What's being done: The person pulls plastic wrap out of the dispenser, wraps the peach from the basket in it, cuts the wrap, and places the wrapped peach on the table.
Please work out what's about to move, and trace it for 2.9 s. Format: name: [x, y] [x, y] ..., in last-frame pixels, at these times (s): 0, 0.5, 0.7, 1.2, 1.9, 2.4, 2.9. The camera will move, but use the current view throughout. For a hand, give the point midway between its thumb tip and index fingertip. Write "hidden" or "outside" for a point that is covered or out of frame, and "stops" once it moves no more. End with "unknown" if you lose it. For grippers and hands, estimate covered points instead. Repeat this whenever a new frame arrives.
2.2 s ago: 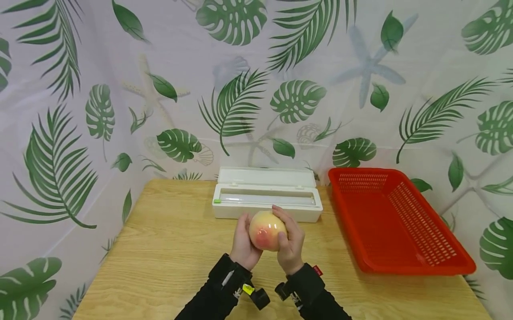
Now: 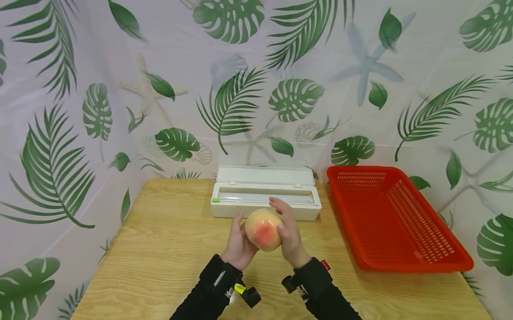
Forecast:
plastic-wrapped peach: [264, 229] [265, 216] [266, 215] [268, 224] [267, 239] [267, 243] hidden
left hand: [264, 208] [261, 207] [259, 209] [264, 220] [264, 233] [264, 237] unknown
right hand: [280, 208] [285, 206] [283, 209] [284, 219] [282, 233] [282, 237] unknown

